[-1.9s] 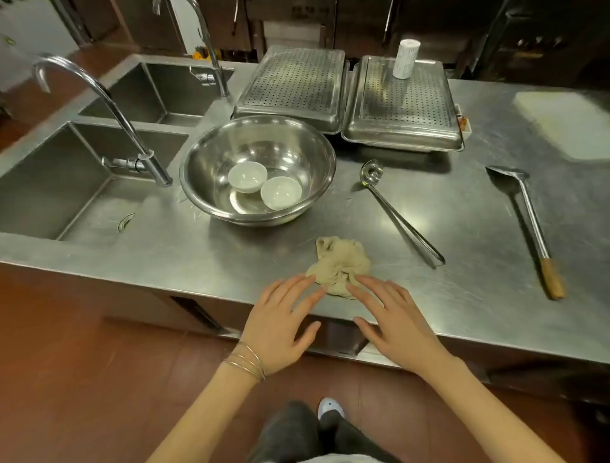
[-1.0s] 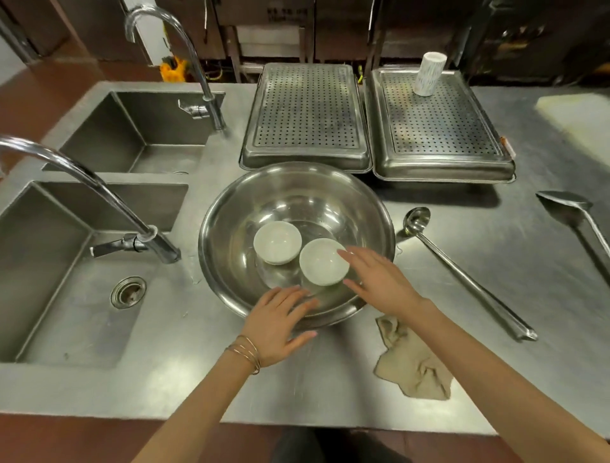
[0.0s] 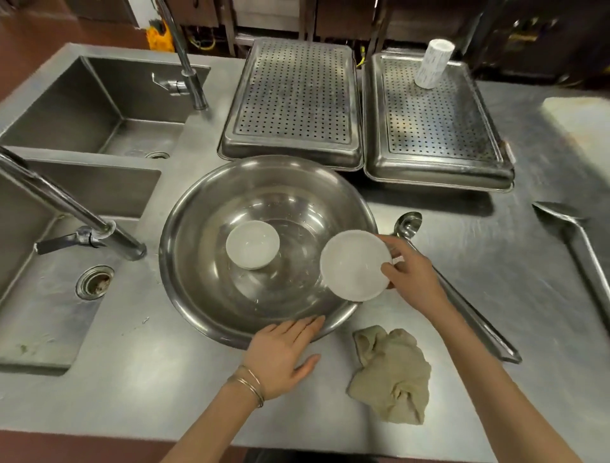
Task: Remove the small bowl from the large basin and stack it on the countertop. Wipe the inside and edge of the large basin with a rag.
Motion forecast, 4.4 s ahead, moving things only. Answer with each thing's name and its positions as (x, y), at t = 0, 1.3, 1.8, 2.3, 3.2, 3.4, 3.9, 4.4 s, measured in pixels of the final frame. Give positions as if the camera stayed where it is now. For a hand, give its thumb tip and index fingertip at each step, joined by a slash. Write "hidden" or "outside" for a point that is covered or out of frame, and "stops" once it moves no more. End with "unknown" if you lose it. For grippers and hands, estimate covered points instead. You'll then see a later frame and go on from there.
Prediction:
small white bowl: (356, 265) (402, 302) stops
small white bowl: (253, 244) (253, 244) (254, 245) (296, 254) (403, 284) stops
left hand: (319, 355)/(323, 320) (269, 347)/(273, 328) (248, 345)/(244, 328) (251, 351)/(257, 336) (337, 336)/(334, 303) (337, 333)/(335, 303) (336, 333)/(333, 306) (315, 353)/(313, 333)
right hand: (384, 264)/(374, 236) (348, 252)/(344, 237) (271, 250)/(279, 227) (322, 256)/(318, 227) (426, 295)/(427, 281) (428, 291)/(428, 278) (418, 306)/(434, 288) (375, 392)/(379, 351)

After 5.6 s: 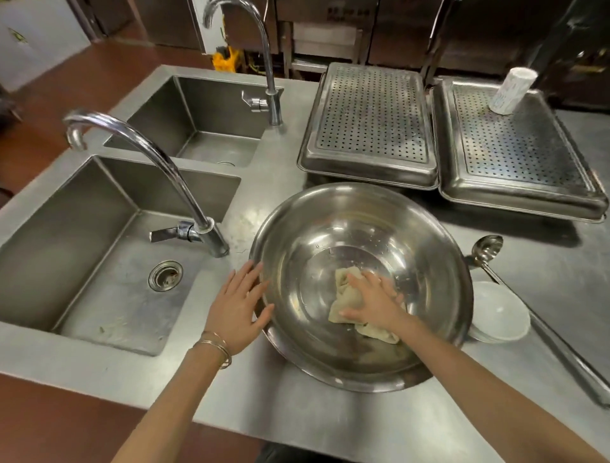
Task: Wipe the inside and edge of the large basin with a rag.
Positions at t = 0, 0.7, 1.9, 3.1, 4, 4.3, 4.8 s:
large steel basin: (360, 286) (368, 292) (356, 314) (347, 320) (340, 322) (341, 320) (355, 298)
beige rag: (358, 304) (331, 258) (339, 297) (324, 313) (337, 315) (331, 368) (312, 353)
left hand: (275, 299)/(272, 280) (267, 275)/(265, 230) (262, 284)/(256, 236) (253, 292)/(235, 254) (232, 324)/(221, 281) (230, 314)/(223, 272) (250, 275)/(245, 239)
right hand: (337, 312)/(344, 276) (307, 248)/(319, 227) (323, 286)/(330, 260) (307, 305)/(301, 277) (309, 305)/(318, 281) (317, 383)/(301, 361) (293, 353)/(285, 331)

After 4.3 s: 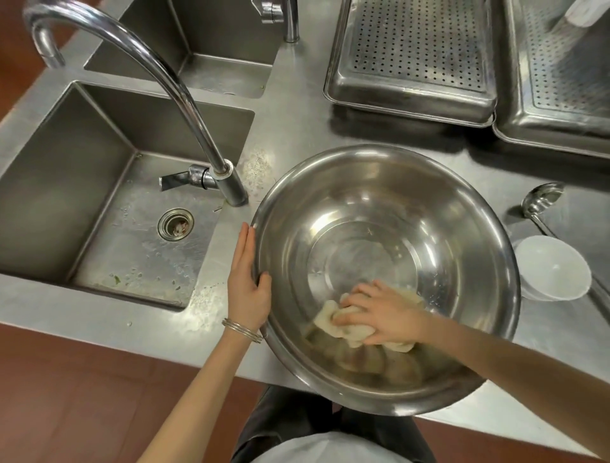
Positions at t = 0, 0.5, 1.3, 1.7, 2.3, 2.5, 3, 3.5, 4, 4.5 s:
large steel basin: (385, 279) (397, 254) (393, 257) (396, 256) (403, 259) (407, 262) (413, 269) (411, 267) (411, 264) (404, 263)
beige rag: (362, 322) (346, 309) (345, 337) (400, 351) (428, 354) (394, 356) (358, 266) (401, 282) (413, 266) (376, 371)
left hand: (263, 273)/(251, 225) (280, 229)/(273, 186) (287, 260)/(272, 212) (295, 256)/(299, 231) (315, 286)/(310, 299) (332, 340)/(332, 332) (309, 288)/(303, 248) (305, 286)/(304, 255) (304, 282)/(305, 251) (333, 327)/(333, 326)
right hand: (354, 340)/(335, 318) (330, 312)/(319, 289) (321, 364)/(317, 325) (393, 384)/(386, 348) (426, 388)/(414, 351) (388, 389)/(382, 353) (324, 254)/(329, 236) (376, 303)/(364, 276) (386, 280)/(378, 250) (378, 412)/(361, 373)

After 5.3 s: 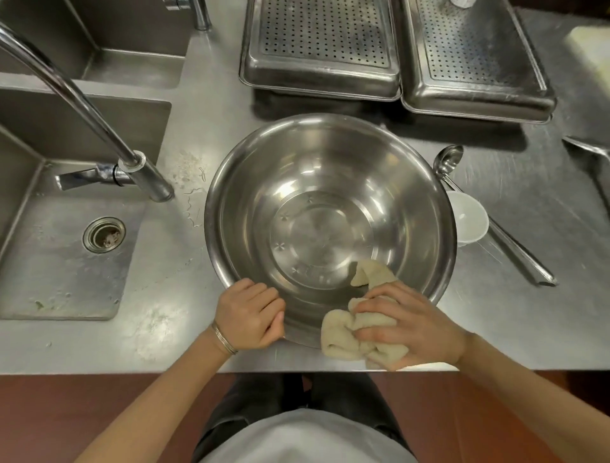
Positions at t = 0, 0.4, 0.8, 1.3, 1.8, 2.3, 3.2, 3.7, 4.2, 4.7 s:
large steel basin: (330, 231) (328, 226) (327, 227) (334, 227) (331, 224) (329, 224) (325, 224) (321, 224) (320, 210) (320, 206)
beige rag: (362, 320) (387, 298) (379, 301) (306, 255) (368, 217) (338, 261) (431, 264) (412, 269) (395, 276) (436, 230)
left hand: (279, 297)/(274, 309) (285, 303)/(279, 310) (255, 270)/(251, 281) (236, 258)/(238, 251) (232, 256)/(233, 260) (230, 253)/(233, 256) (298, 294)/(279, 309) (337, 333)/(313, 322) (334, 327)/(318, 304) (318, 314)/(300, 296)
right hand: (361, 356)/(350, 331) (383, 332)/(375, 308) (384, 335)/(374, 313) (253, 258)/(252, 237) (343, 225)/(347, 207) (345, 294)/(325, 274) (417, 289)/(426, 258) (390, 292)/(399, 268) (370, 295)/(384, 274) (420, 242)/(432, 228)

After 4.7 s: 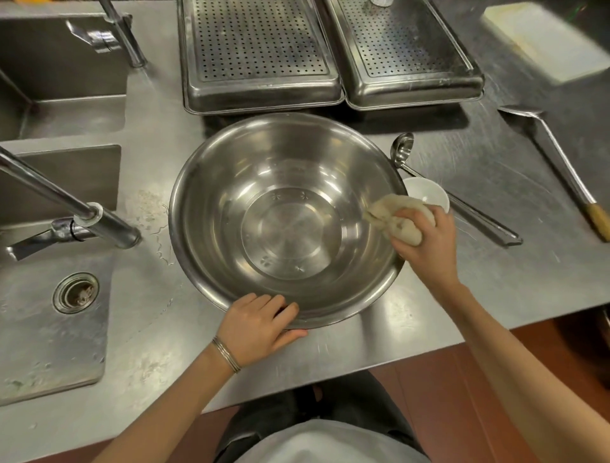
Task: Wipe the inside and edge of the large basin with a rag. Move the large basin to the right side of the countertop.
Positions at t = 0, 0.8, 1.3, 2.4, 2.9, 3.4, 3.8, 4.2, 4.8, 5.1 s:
large steel basin: (289, 220) (290, 226) (276, 244) (279, 251) (317, 234) (445, 309) (590, 350) outside outside outside
beige rag: (400, 219) (396, 227) (411, 266) (394, 275) stops
left hand: (308, 324)/(288, 311) (336, 325)/(324, 311) (301, 356)/(293, 338) (162, 250)/(138, 213) (191, 205)/(172, 159) (335, 245)/(328, 200) (478, 287)/(477, 241) (551, 266)/(553, 222) (596, 170)/(592, 132) outside/(604, 109)
right hand: (389, 233)/(397, 218) (388, 245)/(394, 228) (409, 290)/(414, 266) (369, 219)/(372, 176) (440, 224)/(463, 180) (590, 322)/outside outside outside outside outside

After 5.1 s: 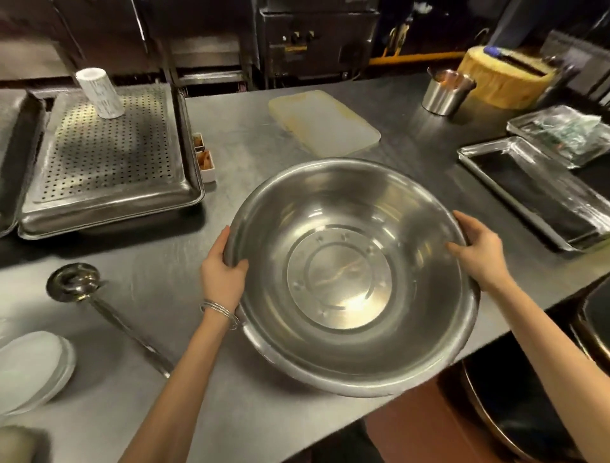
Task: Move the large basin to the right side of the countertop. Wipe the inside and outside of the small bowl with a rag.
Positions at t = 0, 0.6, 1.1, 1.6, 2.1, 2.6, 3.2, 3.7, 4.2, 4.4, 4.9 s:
large steel basin: (351, 276) (355, 212) (336, 205) (327, 210) (320, 207) (324, 186) stops
small white bowl: (27, 370) (27, 370) (27, 370) (27, 370) (27, 370) (27, 370) (27, 370) (27, 370) (27, 370) (23, 369) outside
left hand: (244, 260)/(227, 226) (291, 198)/(274, 176) (279, 190)/(263, 171) (271, 192)/(255, 173) (270, 190)/(252, 174) (307, 232)/(284, 212) outside outside outside outside outside
right hand: (444, 248)/(449, 212) (426, 174)/(427, 153) (399, 164)/(399, 147) (389, 169)/(390, 152) (380, 172)/(384, 155) (399, 200)/(392, 177) outside/(282, 419) (141, 458)/(151, 407) (85, 386)/(97, 352) (80, 380)/(91, 347) (45, 389)/(59, 352)

